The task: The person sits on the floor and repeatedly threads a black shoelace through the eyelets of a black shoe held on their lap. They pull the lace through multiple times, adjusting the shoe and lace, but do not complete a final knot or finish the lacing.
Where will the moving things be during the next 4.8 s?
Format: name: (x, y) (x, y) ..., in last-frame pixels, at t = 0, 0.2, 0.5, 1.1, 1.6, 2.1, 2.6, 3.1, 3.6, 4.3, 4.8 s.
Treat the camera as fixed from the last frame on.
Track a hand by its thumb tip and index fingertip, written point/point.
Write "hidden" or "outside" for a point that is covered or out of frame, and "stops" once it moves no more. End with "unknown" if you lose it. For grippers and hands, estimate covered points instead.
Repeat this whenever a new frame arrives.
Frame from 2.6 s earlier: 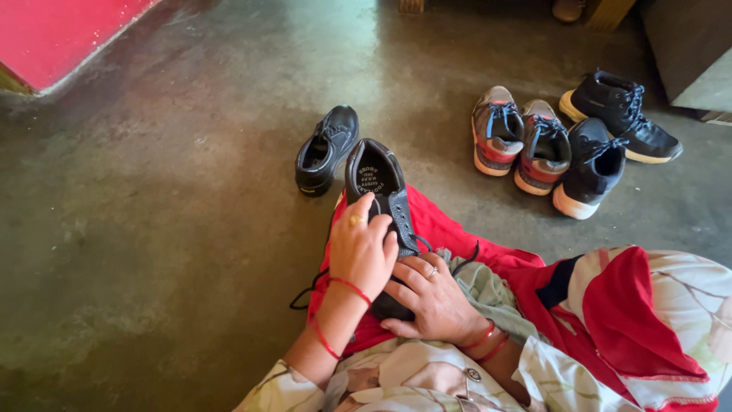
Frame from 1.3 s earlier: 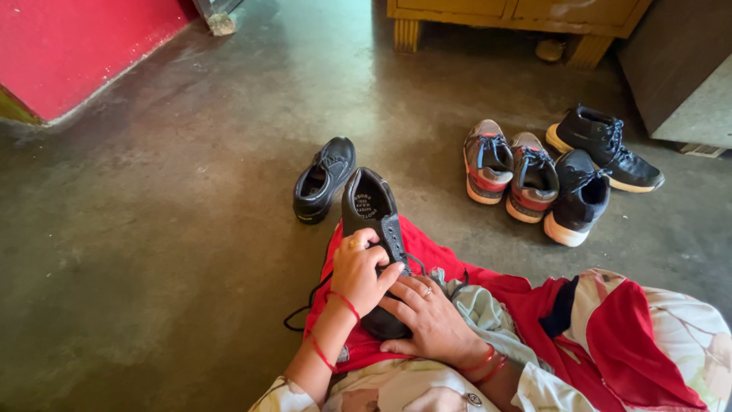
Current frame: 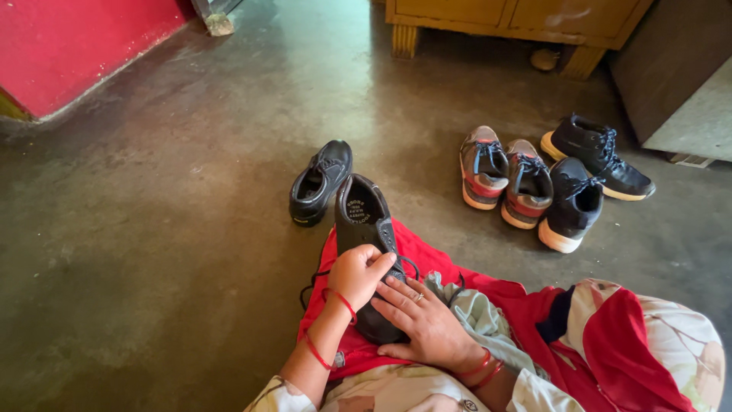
black leather shoe: (373, 243) (371, 248) (371, 257) (370, 257) (369, 253) (368, 254) (367, 258) (368, 241) (372, 243) (371, 258) (377, 241)
black shoelace: (401, 260) (392, 258) (374, 259) (382, 270) (393, 270) (393, 268) (360, 273) (404, 258) (403, 258) (350, 262) (405, 259)
left hand: (392, 255)/(384, 267) (383, 251)/(376, 267) (359, 249)/(354, 268) (368, 275)/(375, 286) (381, 276)/(377, 286) (378, 277)/(385, 279) (338, 282)/(339, 288) (397, 267)/(383, 263) (387, 262)/(380, 267) (323, 257)/(340, 258) (393, 265)/(385, 255)

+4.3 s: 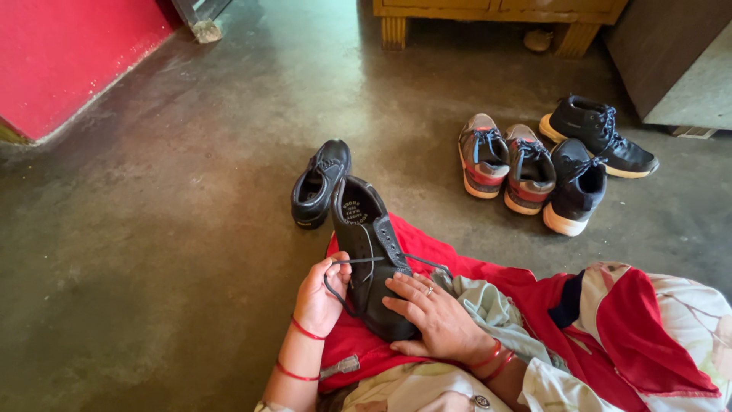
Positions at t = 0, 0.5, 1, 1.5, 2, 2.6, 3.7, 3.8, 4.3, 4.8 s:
black leather shoe: (374, 257) (379, 240) (375, 255) (374, 240) (376, 256) (379, 247) stops
black shoelace: (353, 262) (409, 256) (369, 264) (409, 254) (386, 268) (409, 257) (395, 260) (395, 260) (331, 289) (327, 289)
left hand: (327, 259)/(343, 259) (398, 263)/(388, 253) (355, 270)/(351, 270) (389, 260)/(379, 250) (379, 276)/(371, 275) (387, 269)/(378, 257) (391, 262)/(385, 265) (391, 262)/(386, 262) (406, 259)/(400, 254) (383, 266)/(383, 262)
right hand: (395, 347)/(389, 300) (395, 348)/(390, 296) (395, 347)/(390, 300) (398, 347)/(392, 298) (396, 347)/(393, 302) (399, 352)/(394, 300) (397, 337)/(408, 271) (397, 338)/(408, 272) (400, 336)/(411, 266) (400, 336)/(413, 267)

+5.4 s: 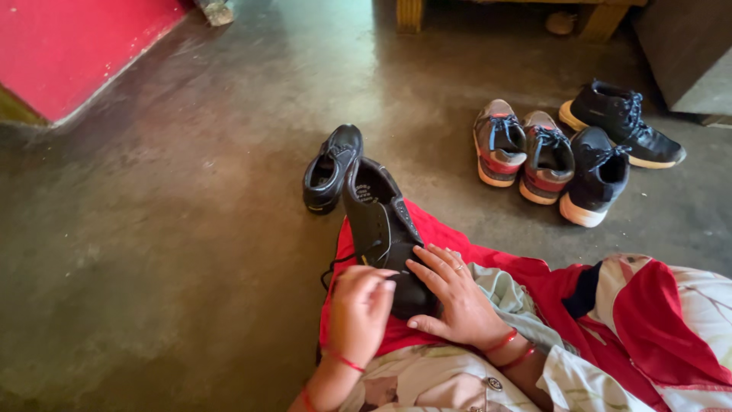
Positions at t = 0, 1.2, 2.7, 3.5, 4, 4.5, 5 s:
black shoelace: (347, 259) (396, 239) (396, 249) (460, 245) (412, 247) (455, 243) (419, 250)
left hand: (386, 285)/(391, 275) (463, 333)/(473, 329) (375, 256)/(369, 253) stops
right hand: (408, 324)/(412, 262) (493, 244)/(492, 236) (408, 268)/(412, 263) (390, 257)/(392, 250) (440, 255)/(445, 253) (394, 259)/(396, 248) (444, 259)/(449, 255)

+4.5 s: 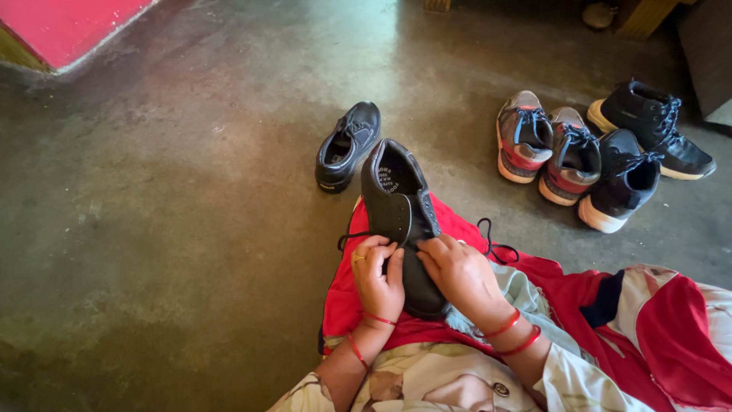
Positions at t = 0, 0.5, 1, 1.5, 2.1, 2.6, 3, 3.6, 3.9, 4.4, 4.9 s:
black leather shoe: (404, 227) (408, 228) (402, 224) (410, 230) (411, 225) (414, 232) (420, 236) (444, 240) stops
black shoelace: (488, 246) (445, 248) (493, 243) (498, 245) (505, 248) (507, 250) (533, 259) (690, 308) (656, 340) (585, 258) (538, 267)
left hand: (400, 249)/(395, 247) (400, 249)/(394, 249) (402, 251)/(397, 250) (403, 251)/(396, 252) (401, 253)/(398, 250) (400, 252)/(394, 252) (398, 252)/(390, 250) (555, 304)/(563, 275) (661, 360)/(651, 333) (504, 277)/(496, 274) (544, 267)/(533, 267)
right hand: (421, 256)/(424, 244) (471, 260)/(476, 256) (419, 256)/(423, 247) (462, 274)/(464, 270) (425, 259)/(424, 244) (450, 273)/(453, 269) (613, 257)/(613, 248) outside (729, 329)/(693, 326) outside/(724, 226) (546, 271)/(543, 251)

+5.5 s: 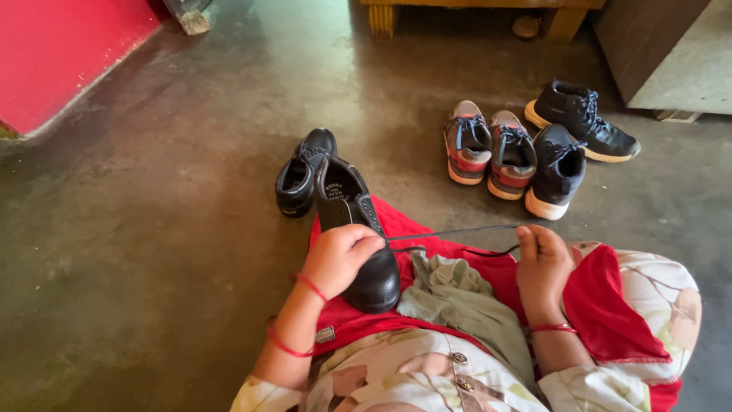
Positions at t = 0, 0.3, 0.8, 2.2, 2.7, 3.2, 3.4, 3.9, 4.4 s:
black shoelace: (463, 231) (457, 225) (457, 246) (471, 245) (436, 236) (424, 242) (434, 262) (419, 238) (391, 229)
left hand: (380, 241)/(378, 242) (334, 234)/(334, 239) (437, 267)/(433, 265) (465, 281)/(451, 248) (365, 226)/(363, 225) (463, 274)/(463, 249) (449, 277)/(443, 261) (360, 232)/(364, 234) (425, 255)/(425, 234)
right hand: (523, 229)/(526, 231) (559, 222)/(557, 225) (446, 275)/(438, 249) (449, 281)/(450, 267) (474, 249)/(474, 241) (454, 279)/(457, 263) (450, 278)/(452, 264) (484, 249)/(485, 242) (459, 272)/(458, 258)

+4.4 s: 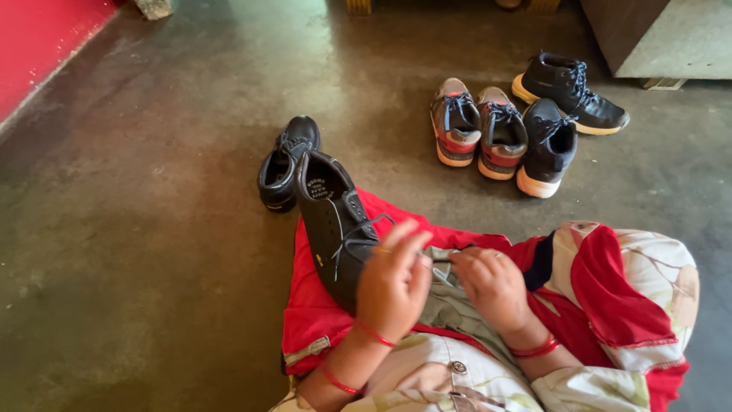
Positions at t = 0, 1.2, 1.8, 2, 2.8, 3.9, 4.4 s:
black shoelace: (383, 229) (387, 236) (401, 245) (401, 247) (399, 242) (381, 236) (427, 229)
left hand: (422, 257)/(420, 233) (458, 279)/(448, 250) (396, 255)/(394, 254) (397, 256)/(395, 255) (402, 257)/(395, 258) (431, 259)/(426, 258) (337, 251)/(333, 253)
right hand: (458, 269)/(456, 254) (453, 281)/(447, 261) (489, 239)/(485, 227) (486, 239)/(489, 234) (485, 238)/(486, 231) (450, 256)/(442, 241) (508, 214)/(505, 208)

